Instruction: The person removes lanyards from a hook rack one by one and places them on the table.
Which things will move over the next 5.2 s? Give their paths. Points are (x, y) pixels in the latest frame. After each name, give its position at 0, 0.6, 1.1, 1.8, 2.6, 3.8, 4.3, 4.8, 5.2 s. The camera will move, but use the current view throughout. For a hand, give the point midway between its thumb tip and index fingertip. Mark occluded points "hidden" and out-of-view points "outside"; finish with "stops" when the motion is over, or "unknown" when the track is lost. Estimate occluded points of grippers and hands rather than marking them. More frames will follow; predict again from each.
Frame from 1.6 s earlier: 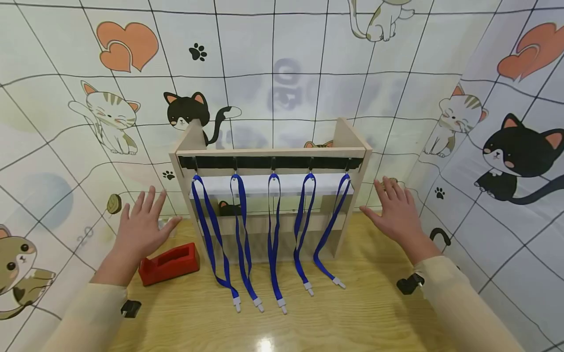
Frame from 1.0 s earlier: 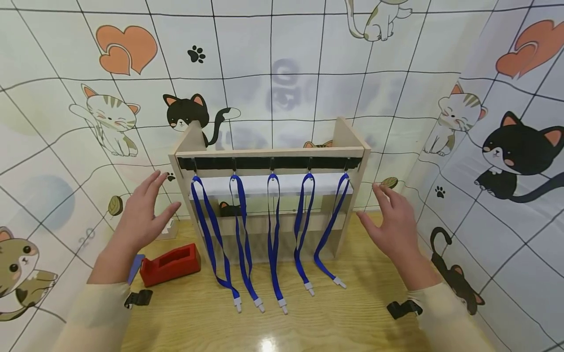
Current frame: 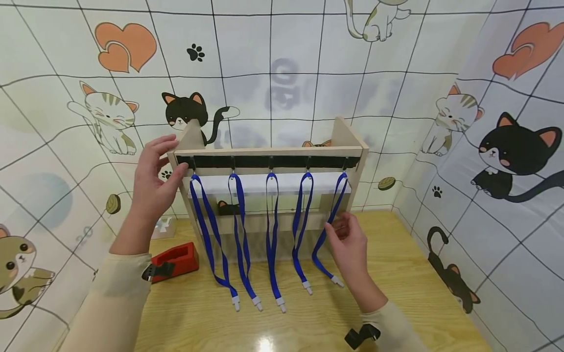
blue lanyard: (327, 227) (323, 225) (321, 226) (343, 217) (394, 196) (372, 186) (377, 205) (375, 219) (372, 224)
right hand: (333, 220) (328, 224) (327, 224) (350, 211) (406, 170) (384, 174) (383, 189) (379, 204) (378, 215)

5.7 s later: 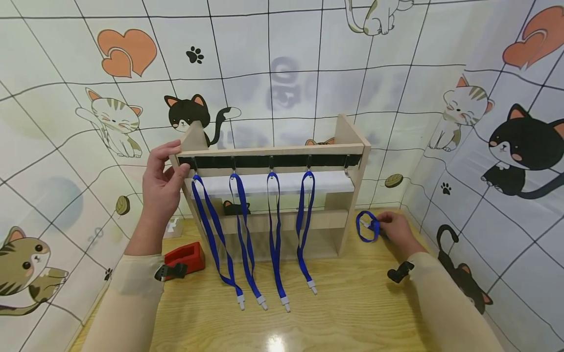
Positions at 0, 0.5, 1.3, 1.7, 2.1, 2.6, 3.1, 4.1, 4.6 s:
blue lanyard: (370, 226) (368, 232) (367, 238) stops
blue lanyard: (302, 227) (302, 227) (302, 227) (302, 227) (302, 227) (300, 223) (291, 223) (312, 218) (343, 218)
right hand: (381, 222) (384, 223) (379, 218) (336, 219) (312, 212) (302, 212) (297, 216) (311, 201) (348, 195)

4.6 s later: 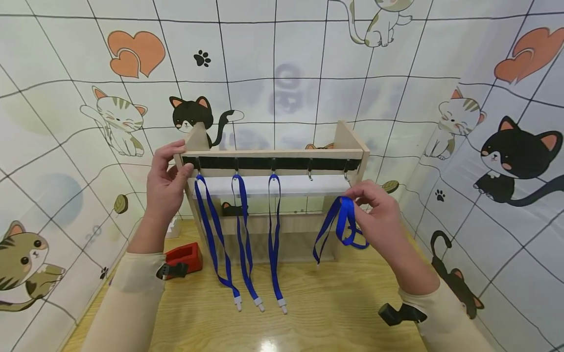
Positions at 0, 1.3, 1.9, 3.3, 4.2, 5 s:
blue lanyard: (341, 220) (400, 215) (402, 218) (394, 258) (388, 270) (388, 269)
right hand: (347, 198) (417, 184) (411, 191) (399, 232) (381, 250) (377, 237)

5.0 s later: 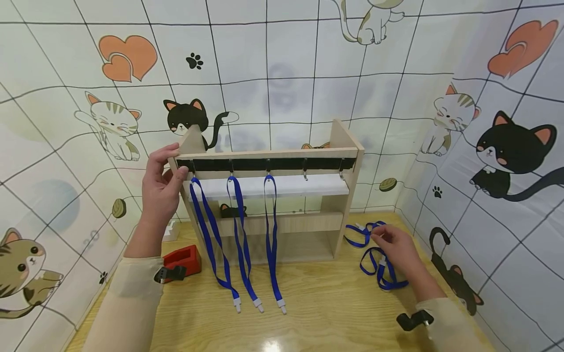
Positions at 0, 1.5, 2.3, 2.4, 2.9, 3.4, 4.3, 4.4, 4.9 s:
blue lanyard: (271, 242) (269, 240) (269, 237) (270, 234) (281, 219) (311, 224) (370, 239) (371, 240) (356, 250)
right hand: (375, 235) (265, 218) (269, 223) (272, 223) (283, 219) (318, 215) (377, 214) (376, 215) (365, 232)

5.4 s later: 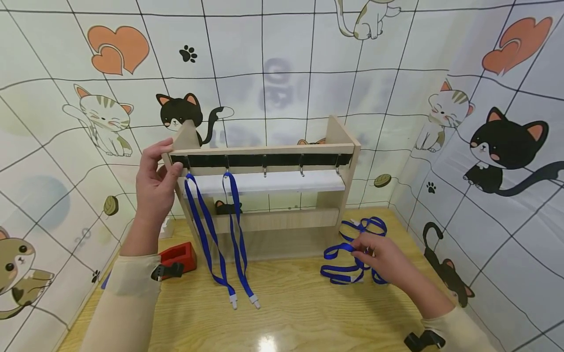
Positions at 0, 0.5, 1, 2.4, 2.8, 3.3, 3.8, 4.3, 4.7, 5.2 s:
blue lanyard: (343, 265) (346, 280) (345, 280) (338, 278) stops
blue lanyard: (238, 238) (238, 238) (238, 238) (238, 238) (238, 238) (234, 235) (230, 235) (232, 230) (231, 216) (244, 228)
right hand: (355, 254) (352, 276) (351, 284) (278, 237) (243, 222) (229, 225) (230, 224) (233, 223) (237, 213) (247, 207)

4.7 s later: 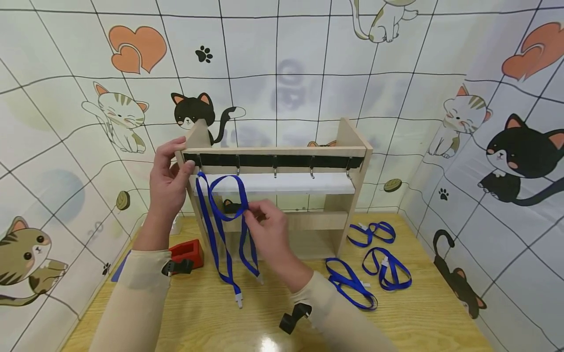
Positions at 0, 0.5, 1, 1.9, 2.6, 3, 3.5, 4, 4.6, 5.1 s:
blue lanyard: (240, 215) (253, 228) (277, 236) (305, 245) (296, 267) (298, 282) stops
right hand: (246, 212) (256, 207) (278, 217) (308, 226) (308, 244) (311, 263) (307, 269) (299, 273) (302, 264) (302, 266)

